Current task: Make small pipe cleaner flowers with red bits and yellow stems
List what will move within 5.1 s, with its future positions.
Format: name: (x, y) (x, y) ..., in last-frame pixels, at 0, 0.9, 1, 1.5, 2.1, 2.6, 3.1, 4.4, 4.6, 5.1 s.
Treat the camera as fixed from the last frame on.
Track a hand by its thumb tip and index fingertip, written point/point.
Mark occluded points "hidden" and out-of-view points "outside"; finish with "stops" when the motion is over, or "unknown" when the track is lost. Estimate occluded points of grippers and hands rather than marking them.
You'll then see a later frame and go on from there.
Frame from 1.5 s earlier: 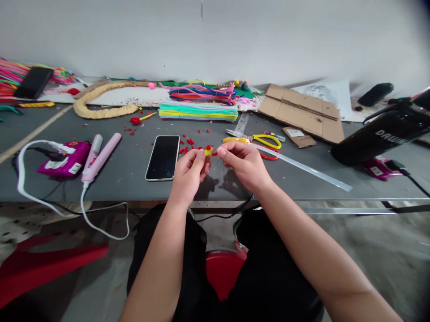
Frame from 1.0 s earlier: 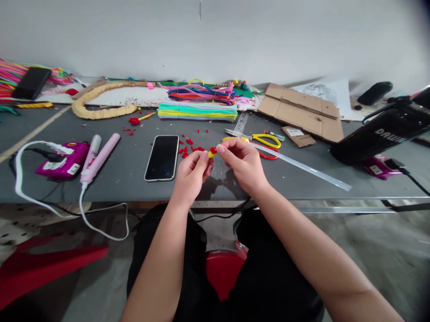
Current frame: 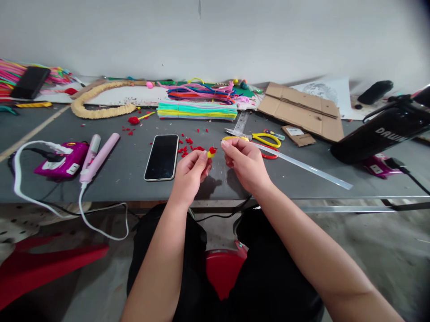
yellow pipe cleaner stem with red flower tip: (209, 156) (206, 160) (204, 158) (183, 152) (183, 152) (182, 151) (183, 152) (193, 153) stops
left hand: (209, 153)/(209, 167) (207, 156)/(206, 170) (202, 154)/(202, 168) (185, 149)/(188, 158) (185, 149)/(189, 158) (182, 145)/(188, 153) (181, 147)/(190, 154) (204, 153)/(200, 165) (203, 153)/(201, 163) (205, 156)/(202, 163)
right hand: (222, 143)/(222, 149) (213, 160)/(209, 154) (215, 155)/(208, 149) (205, 155)/(208, 163) (208, 155)/(207, 159) (210, 154)/(208, 155) (202, 156)/(203, 161) (219, 162)/(236, 175) (233, 161)/(250, 174) (233, 155)/(232, 154)

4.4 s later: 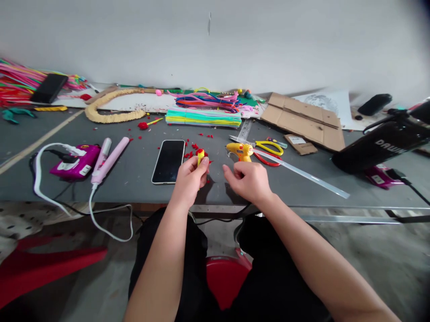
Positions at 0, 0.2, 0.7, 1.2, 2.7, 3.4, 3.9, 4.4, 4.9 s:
yellow hot glue gun: (243, 151) (243, 151) (240, 147) (237, 160) (237, 160) (238, 158) (242, 148) stops
right hand: (224, 168)/(241, 180) (237, 166)/(254, 179) (238, 160)/(236, 160) (227, 170)/(230, 176) (230, 172)/(234, 177) (231, 167)/(233, 173) (233, 155)/(242, 160) (243, 168)/(256, 168) (217, 171)/(217, 165)

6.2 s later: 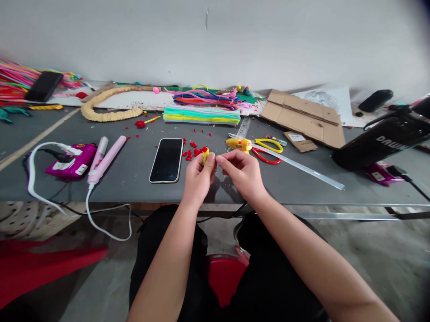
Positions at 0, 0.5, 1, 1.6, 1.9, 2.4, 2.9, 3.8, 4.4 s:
yellow pipe cleaner stem with red flower tip: (205, 157) (205, 158) (204, 157) (210, 156) (215, 158) stops
small red pipe cleaner bit: hidden (216, 163) (216, 162) (219, 156) (219, 154) (220, 154) (220, 157) hidden hidden
left hand: (215, 154)/(212, 168) (215, 156)/(212, 167) (216, 156)/(213, 166) (212, 154)/(215, 165) (216, 156)/(217, 169) (218, 158)/(218, 172) (220, 161)/(218, 175) (219, 161)/(219, 167) (220, 161)/(219, 167)
right hand: (217, 161)/(220, 163) (218, 158)/(218, 165) (217, 157)/(220, 164) (225, 153)/(224, 158) (225, 151)/(223, 156) (224, 152)/(225, 156) (225, 153)/(227, 159) (226, 156)/(223, 154) (224, 158)/(222, 152)

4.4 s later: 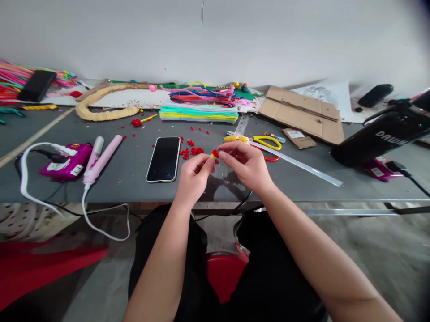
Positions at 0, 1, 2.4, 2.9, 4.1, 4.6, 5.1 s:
yellow pipe cleaner stem with red flower tip: (214, 157) (216, 160) (209, 162) (210, 162) (213, 166) (213, 169) (191, 155)
left hand: (216, 159)/(216, 165) (216, 160)/(217, 173) (208, 159)/(203, 173) (209, 159)/(204, 173) (213, 164)/(204, 177) (213, 166)/(202, 179) (189, 153)/(186, 170)
right hand: (221, 155)/(219, 150) (221, 156)/(220, 152) (223, 162)/(218, 159) (224, 162)/(219, 163) (222, 165)/(220, 166) (222, 166)/(221, 168) (218, 154)/(226, 167)

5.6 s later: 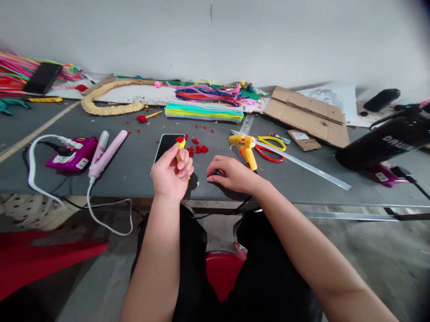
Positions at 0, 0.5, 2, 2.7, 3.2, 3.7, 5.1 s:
yellow pipe cleaner stem with red flower tip: (181, 148) (182, 147) (204, 150) (209, 151) (206, 150) (210, 154) (199, 151)
left hand: (179, 144)/(180, 162) (183, 145)/(184, 161) (205, 148)/(210, 156) (217, 155)/(214, 162) (216, 153)/(210, 165) (216, 159)/(216, 166) (210, 154)/(207, 163)
right hand: (210, 178)/(210, 178) (216, 160)/(212, 161) (217, 156)/(216, 156) (218, 155)/(218, 155) (220, 152)/(219, 155) (214, 154)/(214, 155) (216, 154)/(213, 152)

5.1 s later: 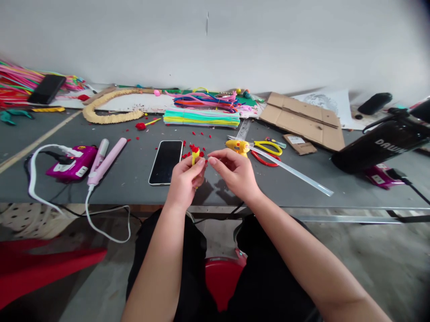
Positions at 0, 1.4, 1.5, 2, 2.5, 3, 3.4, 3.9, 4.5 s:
yellow pipe cleaner stem with red flower tip: (195, 158) (203, 158) (206, 157) (213, 158) (215, 160) (214, 161) (213, 164) (214, 167) (215, 168)
left hand: (206, 161)/(203, 169) (205, 155)/(205, 163) (206, 156)/(206, 164) (213, 159)/(212, 169) (216, 160)/(215, 170) (214, 161)/(213, 170) (215, 165)/(213, 174) stops
right hand: (210, 161)/(209, 159) (217, 153)/(218, 160) (218, 153)/(218, 159) (219, 151)/(219, 155) (219, 152)/(221, 156) (222, 154)/(216, 150) (218, 163)/(213, 160) (218, 163)/(214, 164) (216, 166)/(214, 166)

